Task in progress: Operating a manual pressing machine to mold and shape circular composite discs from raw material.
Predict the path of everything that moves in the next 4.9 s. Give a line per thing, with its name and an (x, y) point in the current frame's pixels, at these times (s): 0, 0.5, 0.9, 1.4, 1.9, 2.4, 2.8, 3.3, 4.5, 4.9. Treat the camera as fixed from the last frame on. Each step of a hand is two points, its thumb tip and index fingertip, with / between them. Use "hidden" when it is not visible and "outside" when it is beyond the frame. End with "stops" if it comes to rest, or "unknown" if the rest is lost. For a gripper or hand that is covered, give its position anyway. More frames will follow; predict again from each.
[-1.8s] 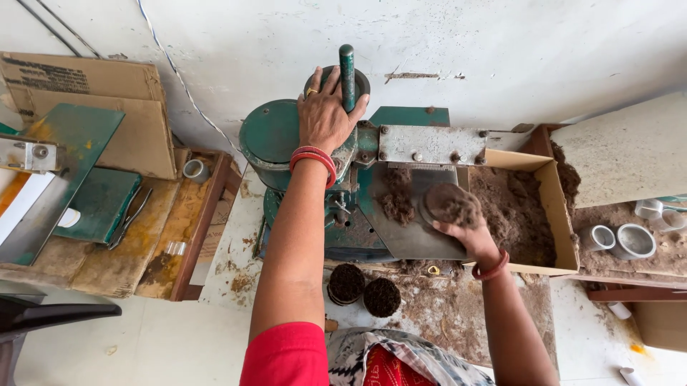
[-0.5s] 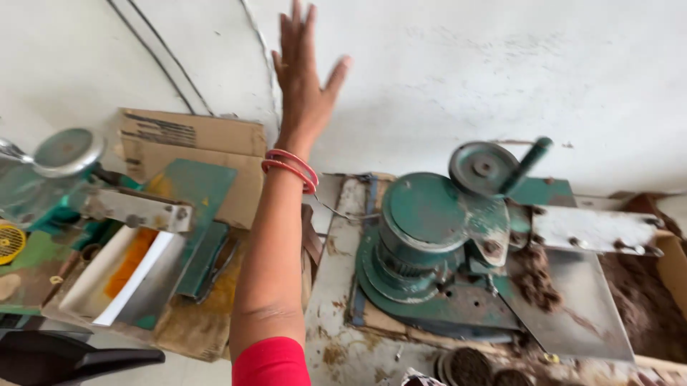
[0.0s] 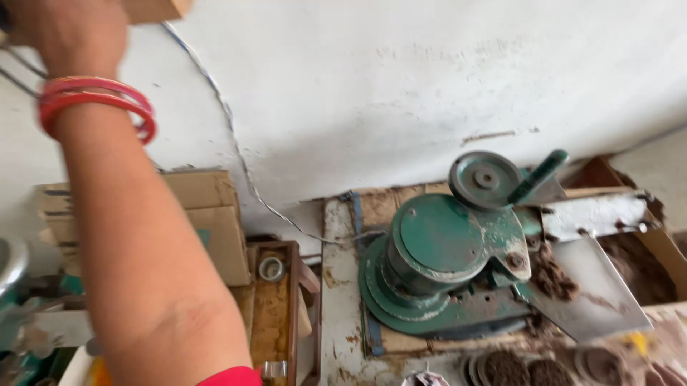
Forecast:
green machine with handwheel: (488, 252) (488, 252) (488, 252) (516, 288) (512, 288) (506, 286) (499, 279) (498, 280) (506, 274) (497, 280)
right hand: (645, 371)/(650, 365) (660, 353)/(655, 338) (565, 213)/(572, 234) (541, 215)/(537, 218) (543, 207)/(554, 221) (547, 205)/(555, 224) (545, 197)/(549, 216) (563, 185)/(549, 193) (575, 329)/(588, 338) (562, 360)/(580, 356)

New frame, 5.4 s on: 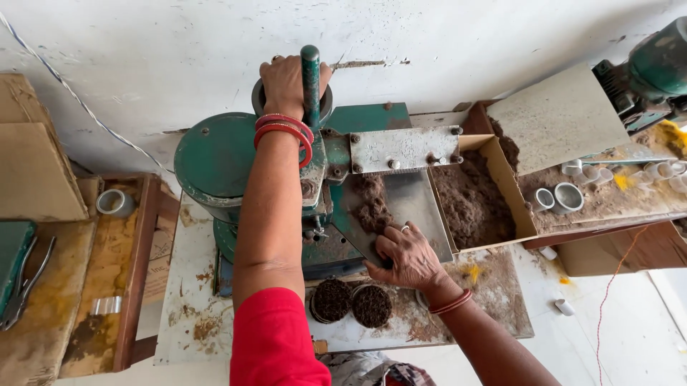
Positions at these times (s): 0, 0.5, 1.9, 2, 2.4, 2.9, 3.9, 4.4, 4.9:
green machine with handwheel: (313, 182) (308, 183) (326, 224) (329, 218) (286, 211) (281, 222) (279, 225) (277, 207) (271, 181)
dark pipe piece: hidden hidden hidden hidden hidden hidden (220, 173) (241, 168) (241, 168)
left hand: (319, 67)/(308, 91) (305, 69)/(298, 93) (334, 113)/(320, 130) (322, 115)/(308, 131) (239, 127)/(225, 142) (230, 141)/(222, 157) (233, 158)/(225, 170) (232, 134)/(221, 151) (245, 81)/(233, 101)
right hand: (367, 264)/(385, 253) (365, 263)/(384, 253) (400, 295)/(412, 290) (430, 273)/(431, 274) (393, 216)/(390, 198) (372, 171)/(366, 158) (371, 170)/(372, 160) (406, 144)/(405, 133) (469, 189)/(472, 181)

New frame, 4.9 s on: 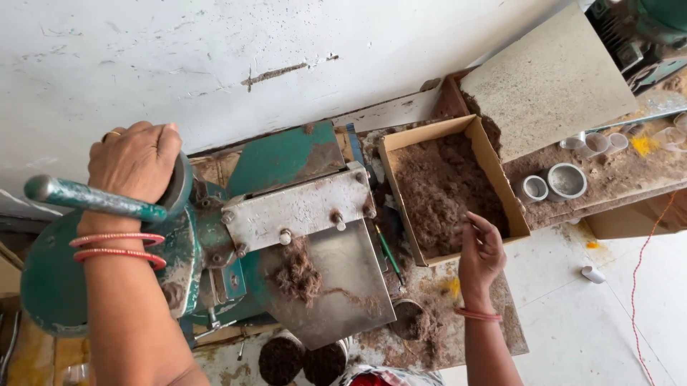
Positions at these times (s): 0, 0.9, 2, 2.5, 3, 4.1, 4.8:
round brown bristle disc: (407, 317) (407, 317) hidden hidden hidden (514, 313) (375, 299)
green machine with handwheel: (209, 247) (217, 241) (230, 317) stops
green-handled brush: (386, 249) (403, 233) (436, 347) stops
left hand: (170, 130)/(166, 150) (182, 118)/(181, 137) outside outside outside (244, 194)/(229, 168) (248, 194)/(238, 168)
right hand: (468, 228)/(471, 218) (410, 256)/(422, 263) unknown

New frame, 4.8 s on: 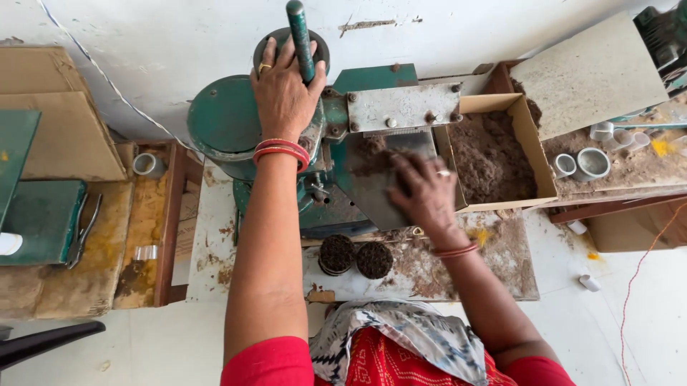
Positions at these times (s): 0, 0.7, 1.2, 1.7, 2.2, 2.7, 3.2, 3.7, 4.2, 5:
round brown bristle disc: (411, 178) (408, 175) (398, 166) (396, 151) (389, 146) (398, 159) (389, 148) (392, 142) (395, 153) (391, 141)
left hand: (320, 68)/(313, 47) (300, 62)/(293, 41) (293, 79)/(289, 58) (294, 79)/(291, 58) (289, 83)/(287, 61) (290, 76)/(285, 56) (291, 74)/(286, 53) stops
right hand: (390, 191)/(394, 155) (397, 200)/(429, 146) (389, 195)/(408, 148) (385, 176)/(406, 137) (380, 157)/(383, 138) (397, 190)/(401, 141) (384, 167)/(401, 133) (381, 151)/(383, 127) (389, 181)/(398, 137) (383, 153)/(391, 129)

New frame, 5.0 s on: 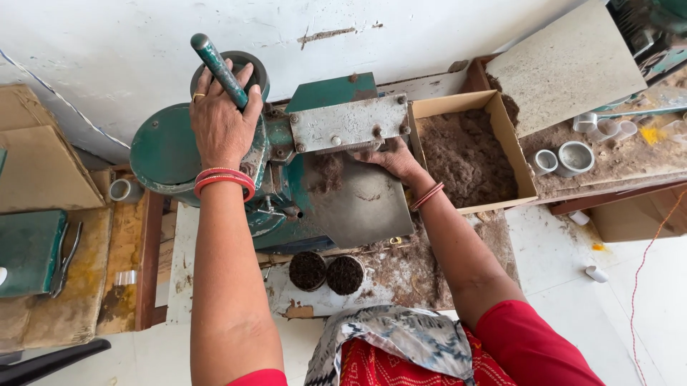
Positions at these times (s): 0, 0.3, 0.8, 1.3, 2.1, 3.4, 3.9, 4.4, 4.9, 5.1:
round brown bristle disc: (367, 148) (368, 172) (366, 156) (365, 146) (369, 160) (368, 168) (364, 151) (367, 142) (368, 159) (367, 155)
right hand: (362, 159)/(371, 132) (377, 198)/(378, 149) (364, 177)/(380, 136) (359, 154)/(362, 135) (366, 184)/(381, 140) (376, 192)/(379, 144) (364, 173)/(375, 133) (359, 147)/(365, 122) (374, 191)/(381, 141) (366, 179)/(376, 137)

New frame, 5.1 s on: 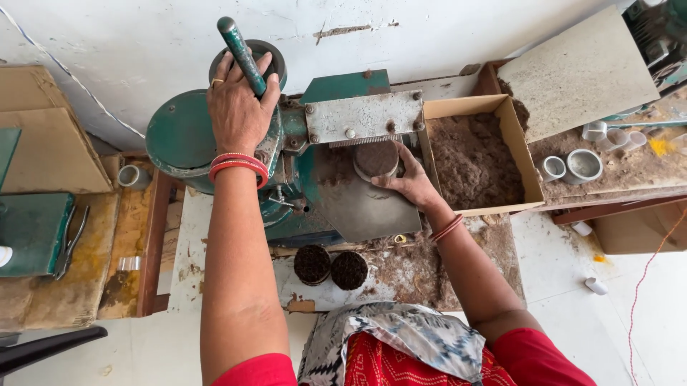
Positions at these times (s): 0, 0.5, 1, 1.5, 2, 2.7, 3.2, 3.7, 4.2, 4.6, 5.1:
round brown bristle disc: (376, 159) (372, 150) (376, 162) (377, 157) (375, 144) (383, 155) (377, 143) (383, 146) (387, 147) (386, 139) (389, 153)
left hand: (273, 77)/(269, 57) (273, 78)/(269, 56) (274, 76)/(270, 56) (277, 77)/(273, 55) (275, 76)/(270, 55) (284, 66)/(280, 46) (286, 68)/(281, 47) (284, 62)/(279, 42) (288, 63)/(284, 42) stops
right hand: (374, 182)/(386, 141) (371, 159)/(381, 133) (379, 185)/(389, 143) (375, 178)/(389, 139) (370, 150)/(378, 126) (382, 184)/(397, 133) (377, 157)/(391, 128) (383, 169)/(402, 131) (386, 169)/(402, 130) (384, 147)/(392, 122) (392, 176)/(405, 136)

